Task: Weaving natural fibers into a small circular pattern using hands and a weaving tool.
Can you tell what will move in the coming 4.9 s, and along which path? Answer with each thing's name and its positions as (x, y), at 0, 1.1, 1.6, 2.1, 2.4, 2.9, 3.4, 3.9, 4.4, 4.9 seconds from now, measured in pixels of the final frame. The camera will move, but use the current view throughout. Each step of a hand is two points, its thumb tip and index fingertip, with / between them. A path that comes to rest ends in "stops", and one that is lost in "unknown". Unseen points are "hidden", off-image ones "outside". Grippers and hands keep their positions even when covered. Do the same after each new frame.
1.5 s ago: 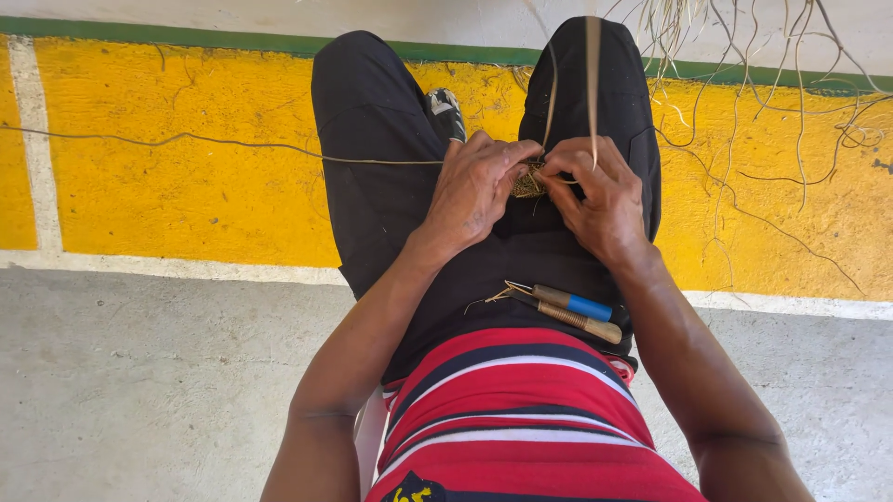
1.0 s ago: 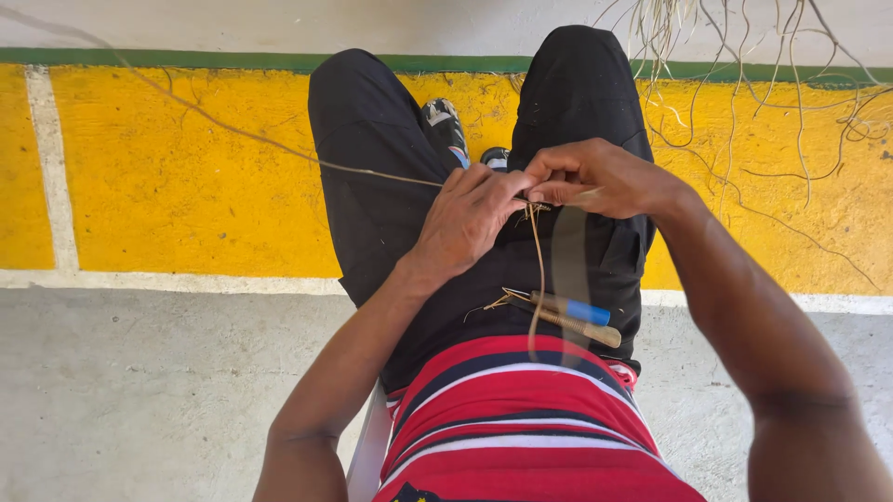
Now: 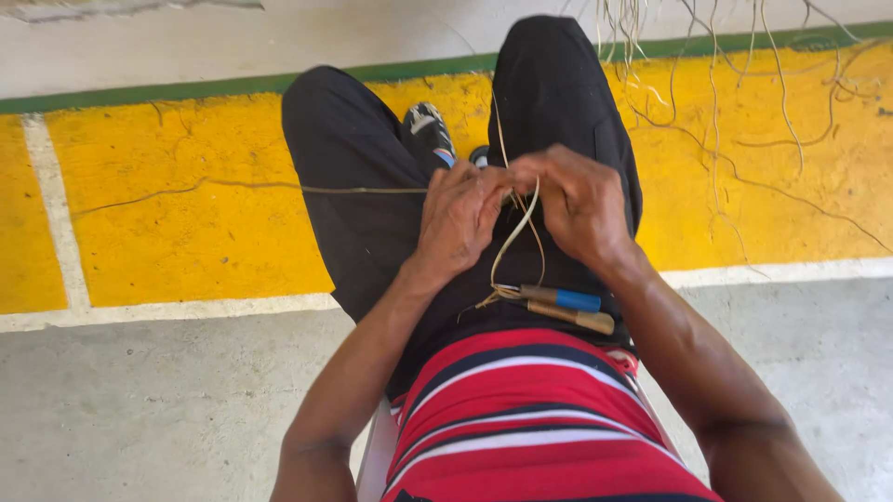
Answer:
small round woven fiber piece: (513, 199) (523, 197) (515, 195) (510, 182) (505, 178) stops
long pale weaving fiber strand: (516, 234) (541, 217) (531, 171) (516, 97) (517, 72) (520, 70) (516, 69) (528, 67) stops
left hand: (502, 189)/(515, 175) (504, 190)/(524, 176) (501, 191)/(517, 177) (492, 167)/(502, 161) (489, 165)/(505, 155) (485, 170)/(507, 152) (485, 171)/(507, 153) (494, 172)/(510, 155) (491, 174)/(509, 152) (495, 179)/(509, 150)
right hand: (544, 165)/(522, 158) (508, 112)/(513, 125) unknown

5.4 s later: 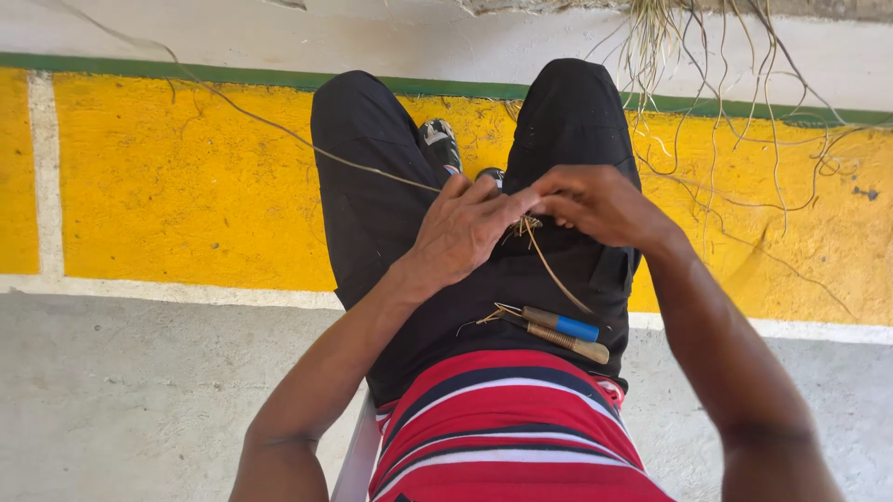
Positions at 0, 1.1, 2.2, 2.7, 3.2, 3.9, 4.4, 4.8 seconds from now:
long pale weaving fiber strand: (553, 272) (564, 264) (571, 248) (490, 143) (611, 43) (454, 201) (458, 136) (458, 161)
left hand: (514, 222)/(533, 192) (514, 221)/(528, 214) (519, 223)/(541, 214) (507, 226)/(524, 221) (512, 208)/(524, 194) (506, 214)/(515, 193) (512, 216)/(538, 194) (514, 209)/(514, 198)
right hand: (538, 207)/(539, 205) (555, 198)/(541, 182) (533, 197)/(529, 190) outside/(485, 4) (613, 3)/(605, 7) (530, 215)/(524, 204) (530, 213)/(528, 198) (541, 219)/(551, 197)

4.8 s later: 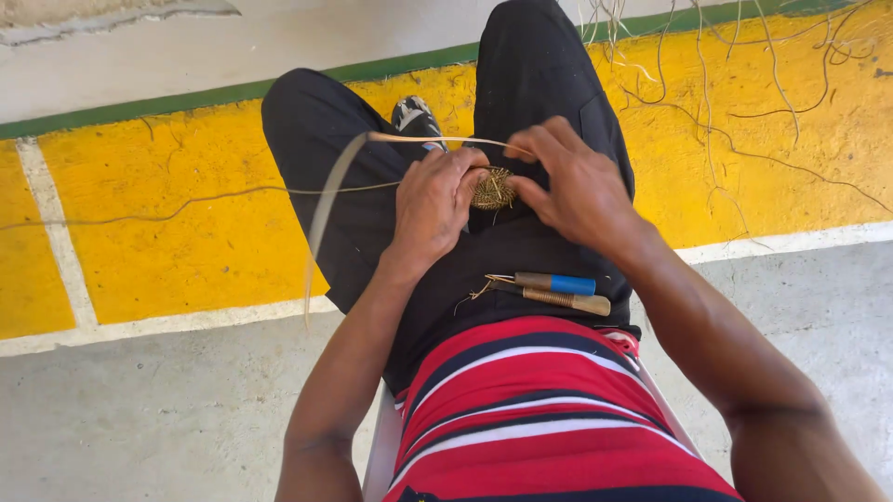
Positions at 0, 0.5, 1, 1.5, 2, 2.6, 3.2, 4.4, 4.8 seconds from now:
small round woven fiber piece: (491, 188) (493, 177) (490, 180) (496, 169) (499, 171) (498, 171) (499, 172) (495, 169) (492, 182)
blue-handled awl: (555, 283) (566, 252) (506, 181) (554, 178) (537, 209) (535, 209) (536, 209) (543, 274) (543, 274)
long pale weaving fiber strand: (412, 138) (531, 273) (451, 263) (505, 207) (485, 271) (478, 272) (478, 269) (527, 224) (347, 134)
left hand: (484, 175)/(482, 163) (484, 170)/(484, 165) (489, 170)/(495, 156) (484, 156)/(485, 150) (489, 155)/(489, 151) (491, 156)/(492, 154) (491, 159)/(491, 159) (486, 156)/(487, 145) (499, 163)/(501, 146)
right hand: (511, 181)/(516, 156) (555, 274)/(559, 242) (503, 183)/(502, 157) (530, 199)/(545, 171) (529, 222)/(537, 188) (528, 218)/(538, 181) (529, 219)/(538, 183) (629, 159)/(617, 193) (514, 158)/(511, 152)

